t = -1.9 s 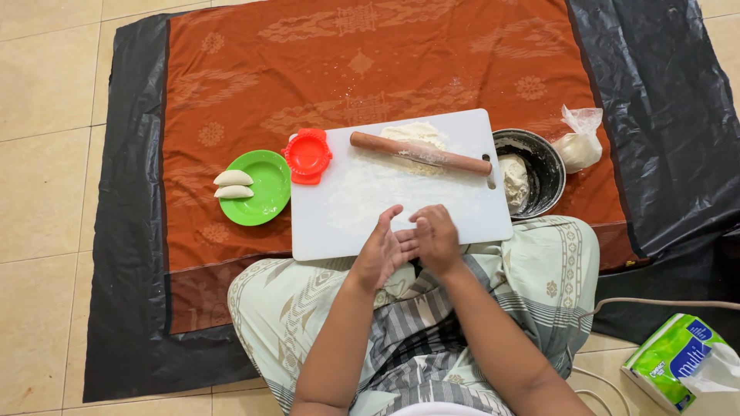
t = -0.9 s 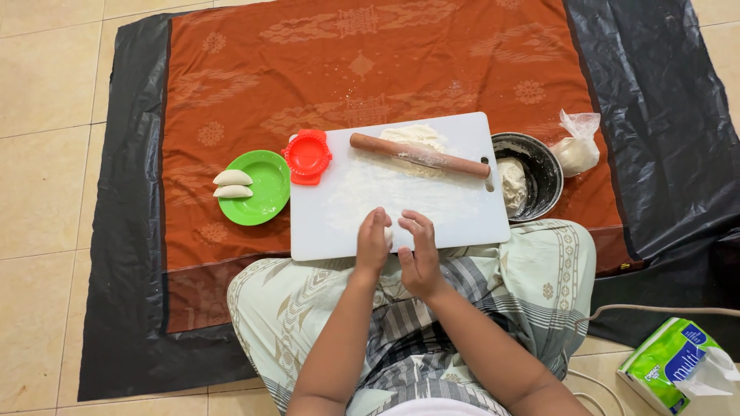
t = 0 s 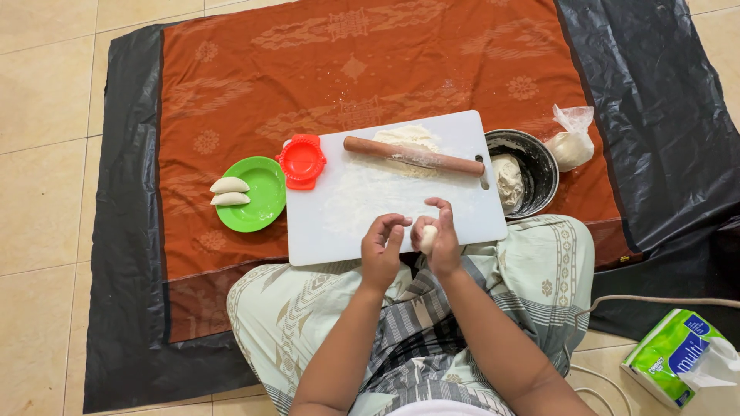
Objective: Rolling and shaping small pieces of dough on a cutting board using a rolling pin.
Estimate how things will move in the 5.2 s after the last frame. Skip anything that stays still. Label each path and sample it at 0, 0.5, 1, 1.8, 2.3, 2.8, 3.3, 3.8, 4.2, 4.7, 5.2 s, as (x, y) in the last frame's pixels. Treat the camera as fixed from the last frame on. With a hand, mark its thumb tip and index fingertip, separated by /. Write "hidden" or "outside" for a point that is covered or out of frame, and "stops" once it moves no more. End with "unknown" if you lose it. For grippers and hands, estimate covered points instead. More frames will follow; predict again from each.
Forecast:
small white dough ball: (428, 238) (364, 234) (418, 232) (368, 239) (410, 227) (427, 232) (367, 230) (425, 230) (411, 221) (374, 240) (437, 228)
left hand: (400, 226)/(404, 219) (379, 216)/(378, 231) (387, 219)/(399, 213) (359, 215)/(371, 232) (397, 230)/(412, 216) (367, 216)/(380, 203) (353, 208)/(369, 222) (388, 220)/(400, 212) (399, 222)/(397, 202) (358, 213)/(379, 230) (380, 216)/(401, 213)
right hand: (449, 208)/(431, 201) (402, 238)/(390, 227) (407, 222)/(403, 217) (398, 240)/(385, 227) (401, 221)/(403, 217) (408, 224)/(416, 222) (402, 237)/(399, 208) (413, 217)/(414, 216) (430, 215)/(425, 198) (394, 244)/(388, 219) (419, 214)/(428, 211)

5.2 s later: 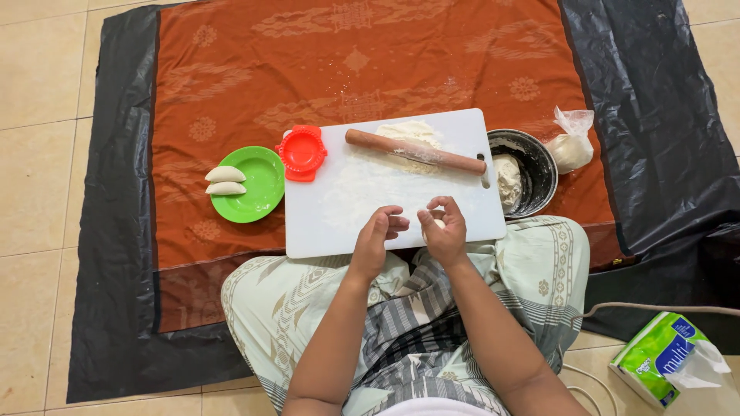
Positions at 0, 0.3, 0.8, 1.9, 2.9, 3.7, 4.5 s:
small white dough ball: (437, 226) (412, 208) (379, 240) (362, 230) (413, 217) (397, 264) (426, 204)
white plastic cutting board: (393, 185) (393, 185) (393, 185) (393, 185) (393, 185) (393, 185) (399, 213)
left hand: (381, 212)/(402, 211) (398, 218)/(403, 200) (380, 217)/(387, 241) (369, 208)/(379, 228) (424, 212)/(419, 204) (362, 216)/(376, 227) (374, 208)/(356, 195)
right hand: (419, 212)/(428, 209) (438, 208)/(431, 186) (403, 232)/(402, 206) (399, 234)/(392, 218) (429, 207)/(418, 204) (393, 245)/(391, 253) (416, 196)/(421, 189)

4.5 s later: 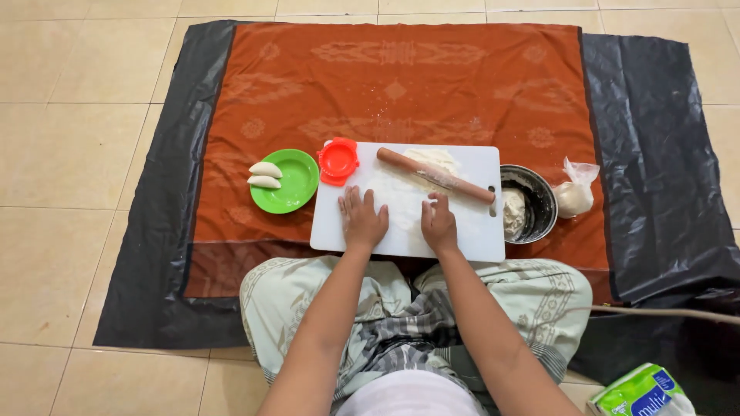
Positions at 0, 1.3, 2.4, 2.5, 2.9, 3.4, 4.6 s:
small white dough ball: (434, 210) hidden (424, 218) (426, 220) (431, 223) (431, 220) (435, 225)
left hand: (386, 208)/(371, 193) (382, 204)/(373, 196) (378, 202)/(364, 197) (376, 205)/(364, 199) (320, 200)/(307, 194) (320, 204)/(321, 202) (306, 188)/(323, 192)
right hand: (425, 202)/(431, 197) (411, 199)/(434, 200) (408, 213)/(422, 210) (410, 215)/(423, 212) (413, 218)/(425, 215) (413, 216)/(425, 213) (418, 220)/(427, 220)

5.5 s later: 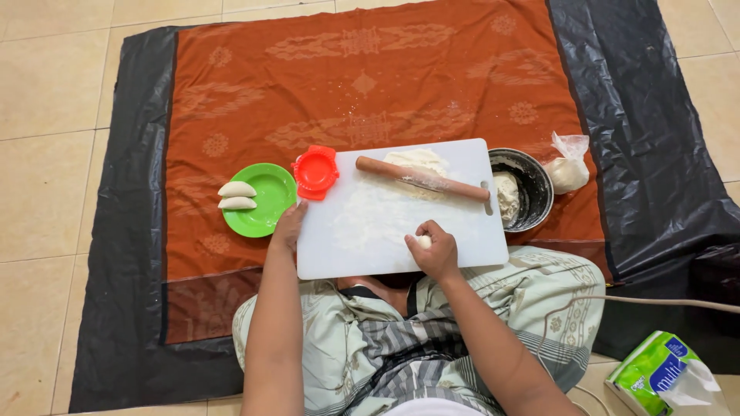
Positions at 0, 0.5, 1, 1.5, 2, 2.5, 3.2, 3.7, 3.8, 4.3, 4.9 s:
small white dough ball: (424, 242) (403, 242) (393, 236) (430, 252) (380, 251) (400, 262) (382, 252) (405, 262) (405, 260) (402, 253) (416, 264)
left hand: (305, 198)/(310, 202) (396, 235)/(391, 220) (377, 211)/(399, 228) (393, 236)/(404, 240) (371, 231)/(382, 239) (382, 239)/(382, 229) (381, 238)/(393, 248) (386, 240)/(393, 233) (388, 240)/(406, 233) (402, 248)/(403, 234) (393, 237)/(405, 233)
right hand: (407, 237)/(418, 237) (430, 232)/(415, 215) (429, 241)/(427, 227) (411, 240)/(419, 240) (418, 264)/(401, 231) (404, 252)/(390, 254) (430, 271)/(408, 236) (407, 253)/(397, 257) (414, 247)/(410, 245) (437, 256)/(425, 234) (425, 251)/(410, 255)

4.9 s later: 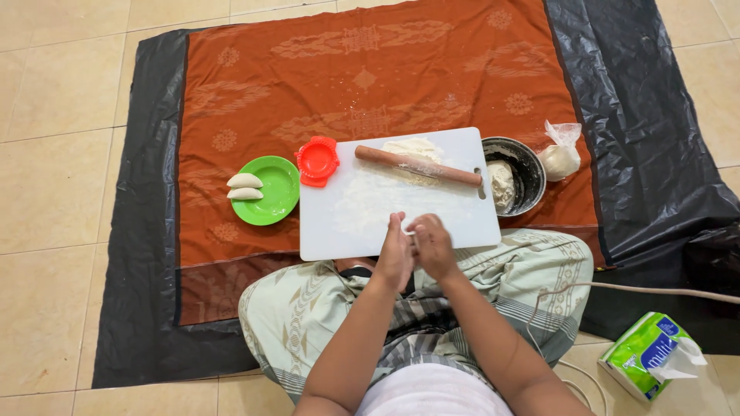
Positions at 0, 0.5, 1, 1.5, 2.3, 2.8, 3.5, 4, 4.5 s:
small white dough ball: (413, 239) (439, 241) (398, 250) (409, 247) (426, 241) (397, 251) (428, 248) (369, 242) (417, 238)
left hand: (389, 212)/(402, 212) (421, 233)/(422, 218) (403, 226)/(404, 247) (406, 234)/(419, 236) (417, 232)/(421, 227) (376, 223)/(399, 232) (403, 243)/(404, 236) (357, 217)/(375, 237) (397, 243)/(395, 233)
right hand: (420, 225)/(407, 231) (463, 222)/(446, 213) (432, 251)/(424, 237) (423, 253)/(425, 261) (434, 251)/(426, 230) (417, 272)/(403, 243) (449, 231)/(432, 221) (419, 254)/(389, 227) (412, 232)/(406, 236)

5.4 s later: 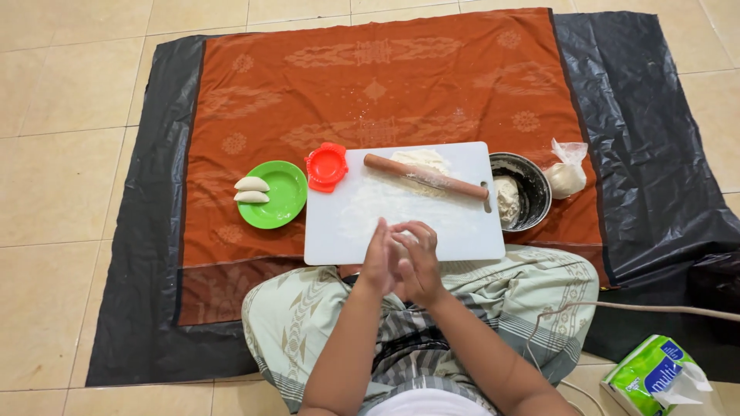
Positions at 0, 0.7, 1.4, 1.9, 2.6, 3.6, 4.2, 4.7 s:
small white dough ball: hidden (448, 241) (384, 240) (435, 224) (413, 252) (384, 225) (409, 227) (400, 223)
left hand: (382, 216)/(408, 223) (395, 230)/(404, 222) (368, 218)/(390, 228) (369, 221)/(382, 219) (309, 229)/(319, 229) stops
right hand: (399, 262)/(388, 233) (428, 230)/(444, 221) (405, 257)/(406, 231) (418, 214)/(428, 217) (410, 256)/(410, 240) (381, 228)/(379, 220) (402, 231)/(404, 221) (403, 226)/(402, 214)

